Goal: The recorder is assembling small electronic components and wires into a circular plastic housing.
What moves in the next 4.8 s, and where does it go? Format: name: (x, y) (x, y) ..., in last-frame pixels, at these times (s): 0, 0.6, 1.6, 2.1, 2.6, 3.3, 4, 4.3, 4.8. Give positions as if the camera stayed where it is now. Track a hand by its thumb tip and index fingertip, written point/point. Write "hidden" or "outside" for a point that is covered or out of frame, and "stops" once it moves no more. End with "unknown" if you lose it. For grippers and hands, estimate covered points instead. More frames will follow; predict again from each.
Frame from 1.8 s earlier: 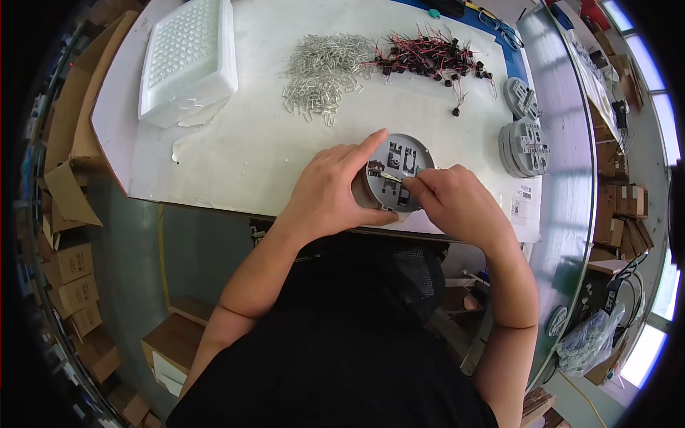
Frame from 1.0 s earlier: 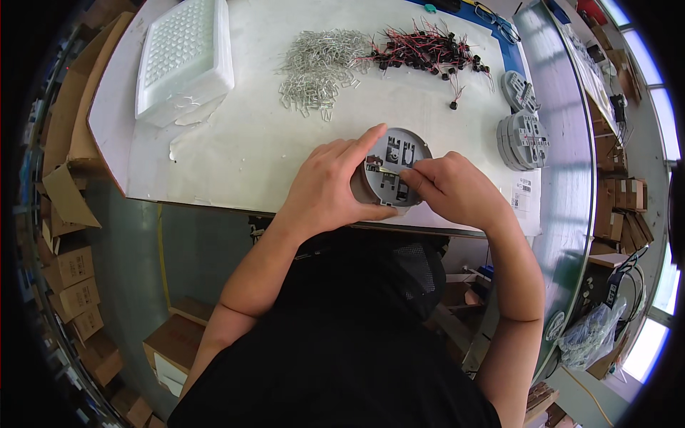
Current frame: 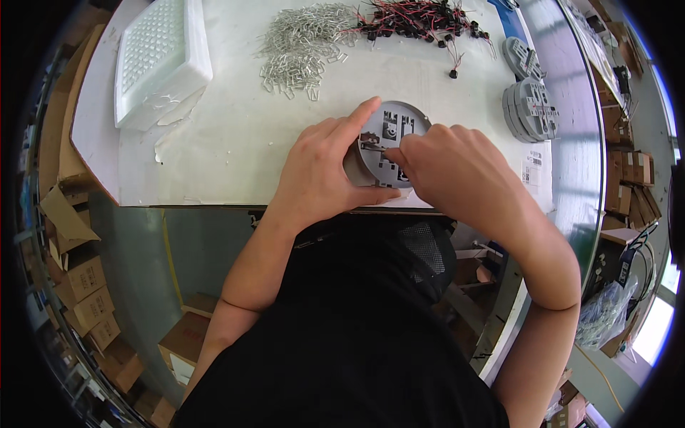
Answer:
round gray plastic housing: (394, 144) (395, 138) (394, 135) (395, 138) (398, 137) (597, 155) (600, 254) stops
round gray plastic housing: (536, 108) (536, 108) (536, 108) (536, 108) (536, 108) (536, 108) (536, 108) (534, 108) (408, 136)
small flat screwdriver: (385, 151) (388, 152) (384, 149) (393, 153) (392, 150) (619, 171) (513, 96) (493, 111) (435, 154)
small green plastic block: hidden hidden hidden hidden hidden hidden (353, 194) (327, 178) (332, 133)
left hand: (392, 194)/(377, 99) (385, 195)/(375, 101) (386, 195)/(380, 102) (384, 199)/(378, 104) (374, 191)/(374, 102) (340, 153)/(343, 140) (359, 204)/(361, 186) (337, 182)/(337, 169) (347, 162)/(341, 127)
right hand: (396, 160)/(426, 169) (403, 161)/(428, 169) (403, 159)/(439, 171) (410, 156)/(441, 170) (405, 158)/(432, 164) (610, 170)/(610, 166) (508, 105)/(514, 87) (528, 112)/(554, 100) (435, 171)/(436, 108)

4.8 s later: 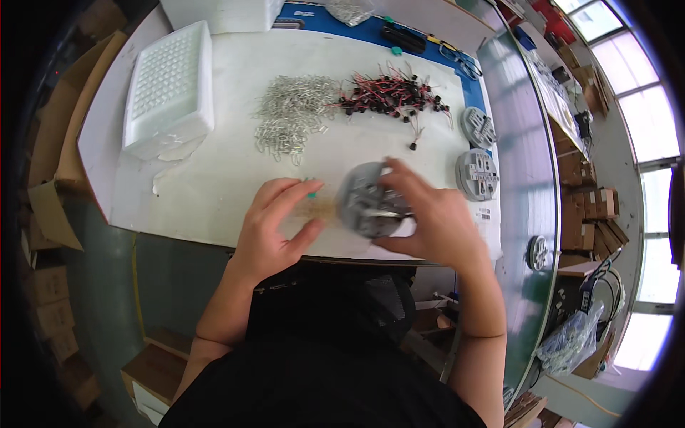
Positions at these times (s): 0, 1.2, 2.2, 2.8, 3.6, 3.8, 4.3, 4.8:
round gray plastic housing: (372, 200) (344, 207) (343, 208) (357, 208) (376, 204) (366, 196) (360, 201) (357, 201)
small flat screwdriver: (394, 215) (382, 157) (382, 160) (388, 161) (410, 160) (403, 167) (362, 212) (359, 213)
small green plastic block: (311, 194) hidden (330, 189) (352, 185) (349, 180) hidden hidden hidden
left hand: (321, 219)/(320, 190) (351, 232)/(346, 174) (345, 223)/(337, 176) (350, 193)/(360, 174) (365, 239)/(379, 163) (362, 241)/(358, 161) (346, 246)/(341, 167) (347, 248)/(345, 170)
right hand: (393, 229)/(397, 177) (365, 183)/(370, 174) (366, 171)/(370, 179) (369, 166)/(369, 178) (411, 146)/(384, 160) (405, 168)/(391, 182) (371, 215)/(391, 226) (367, 214)/(385, 227)

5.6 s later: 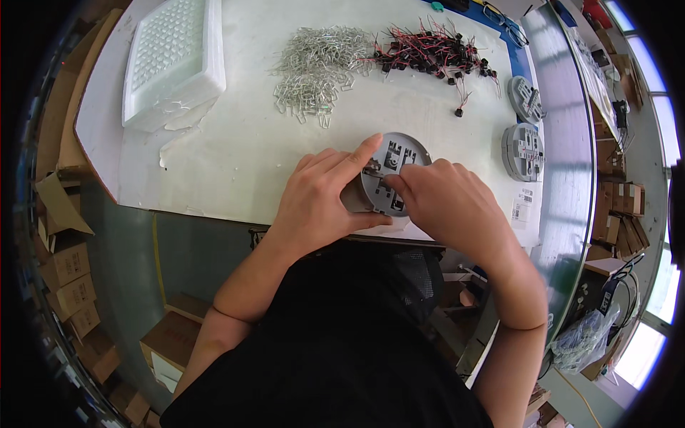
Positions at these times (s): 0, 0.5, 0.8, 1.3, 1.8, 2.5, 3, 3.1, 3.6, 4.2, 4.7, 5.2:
round gray plastic housing: (395, 174) (393, 178) (395, 174) (394, 176) (398, 178) (593, 209) (571, 321) stops
round gray plastic housing: (526, 152) (526, 152) (526, 152) (526, 152) (526, 152) (526, 152) (526, 152) (526, 152) (520, 156) (383, 171) (386, 187) (382, 181)
small flat screwdriver: (384, 178) (385, 177) (390, 179) (383, 179) (413, 181) (604, 222) (523, 174) (529, 167) (473, 128) (362, 76) (401, 92) (428, 104)
small green plastic block: hidden hidden hidden hidden hidden hidden (344, 164) (347, 165) (355, 162) (363, 141) (367, 156) (357, 145)
left hand: (381, 221)/(379, 134) (385, 222)/(378, 135) (384, 222)/(378, 134) (384, 224)/(377, 134) (364, 208)/(369, 142) (344, 183)/(350, 173) (345, 183)/(352, 170) (348, 182)/(355, 171) (362, 195)/(366, 169) (365, 195)/(376, 145) (357, 205)/(381, 161) (364, 201)/(370, 152)
right hand: (394, 181)/(414, 197) (397, 179)/(416, 197) (398, 182)/(418, 197) (395, 185)/(418, 198) (402, 199)/(419, 200) (596, 219)/(596, 219) (524, 171)/(521, 193) (523, 169)/(517, 193) (533, 181)/(523, 196) (360, 86)/(361, 78) (387, 106)/(390, 101) (415, 121)/(415, 115)

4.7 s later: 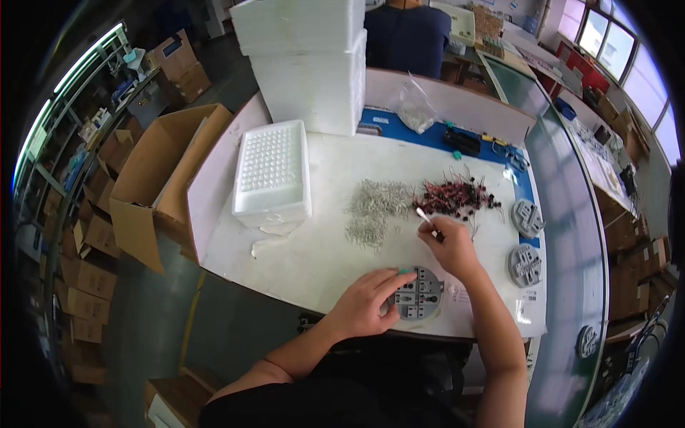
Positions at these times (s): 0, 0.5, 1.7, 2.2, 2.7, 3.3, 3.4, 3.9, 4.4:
round gray plastic housing: (415, 293) (413, 289) (411, 292) (414, 293) (412, 294) (414, 292) (414, 292) (417, 296) (405, 279)
small flat screwdriver: (430, 225) (448, 233) (439, 245) (437, 248) (435, 257) (445, 253) (447, 251) (483, 250) (469, 249)
small green plastic block: (404, 272) (397, 263) (400, 267) (403, 267) (401, 268) (409, 270) (414, 271) (419, 276) hidden
left hand: (394, 306)/(413, 275) (399, 304)/(406, 268) (400, 305)/(409, 273) (401, 305)/(411, 273) (399, 305)/(410, 273) (407, 278)/(412, 262) (411, 278)/(416, 263) (425, 287)/(428, 258) (408, 311)/(410, 255)
right hand: (420, 236)/(422, 232) (439, 246)/(439, 242) (433, 264)/(436, 258) (426, 263)/(436, 259) (425, 273)/(431, 275) (430, 259)/(429, 267) (432, 254)/(430, 264) (482, 228)/(467, 238) (472, 242)/(452, 249)

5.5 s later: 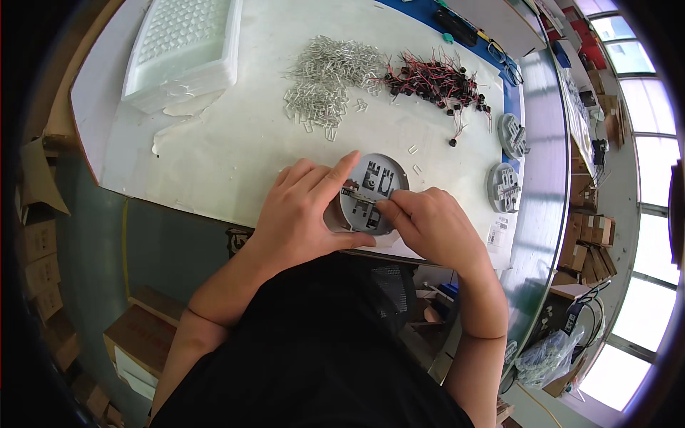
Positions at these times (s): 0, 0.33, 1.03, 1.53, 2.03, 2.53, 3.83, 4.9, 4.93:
round gray plastic housing: (375, 194) (367, 194) (366, 193) (367, 195) (420, 203) (568, 193) (560, 290) stops
round gray plastic housing: (504, 188) (504, 188) (504, 188) (504, 188) (504, 188) (504, 188) (382, 190) (380, 200) (380, 200)
small flat screwdriver: (375, 202) (378, 205) (371, 199) (372, 202) (372, 219) hidden (425, 144) (424, 152) (422, 152)
small green plastic block: hidden hidden hidden hidden hidden hidden (358, 146) (368, 156) (367, 156)
left hand: (366, 240)/(358, 152) (371, 244)/(363, 153) (374, 241)/(362, 152) (373, 243)/(361, 154) (331, 202)/(342, 158) (314, 189)/(329, 172) (381, 228)/(374, 142) (375, 238)/(389, 153) (375, 238)/(388, 154)
right hand: (383, 207)/(403, 220) (382, 209)/(401, 222) (378, 206)/(404, 219) (380, 212)/(407, 228) (361, 240)/(381, 219) (561, 198)/(553, 205) (406, 173)/(415, 172) (406, 173)/(409, 169) (404, 172)/(408, 170)

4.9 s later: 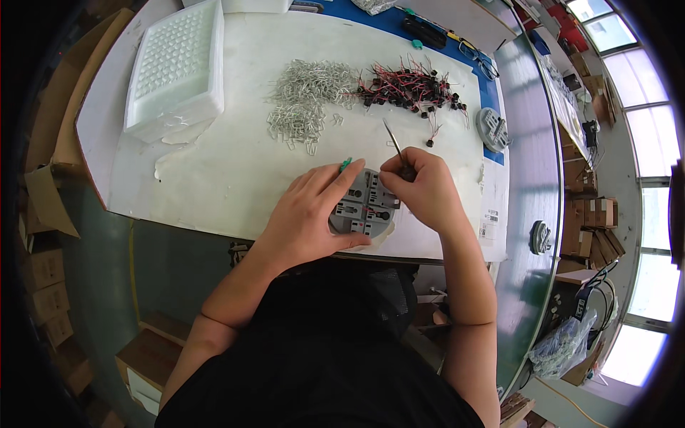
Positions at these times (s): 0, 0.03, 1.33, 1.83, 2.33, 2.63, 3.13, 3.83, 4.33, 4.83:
round gray plastic housing: (363, 204) (363, 204) (363, 205) (362, 204) (370, 206) (366, 207) (370, 204) (348, 205) (363, 199) (363, 199)
small flat screwdriver: (400, 155) (399, 155) (392, 160) (387, 161) (400, 155) (404, 155) (430, 157) (409, 185) (361, 206) (361, 206)
small green plastic block: (346, 165) (345, 165) (347, 163) (347, 161) (364, 173) (369, 180) (370, 179) hidden hidden hidden
left hand: (363, 240)/(363, 159) (363, 241)/(363, 160) (362, 238)/(365, 161) (361, 238)/(364, 161) (364, 185)/(362, 165) (369, 189)/(372, 172) (366, 225)/(382, 158) (332, 244)/(332, 166) (353, 242)/(342, 162) (353, 242)/(343, 161)
right hand: (386, 177)/(389, 173) (383, 177)/(388, 174) (381, 184)/(383, 186) (375, 183)/(377, 185) (384, 166)/(381, 176) (390, 158)/(382, 170) (416, 150)/(406, 162) (416, 186)/(408, 192) (372, 210)/(394, 218) (370, 210)/(390, 218)

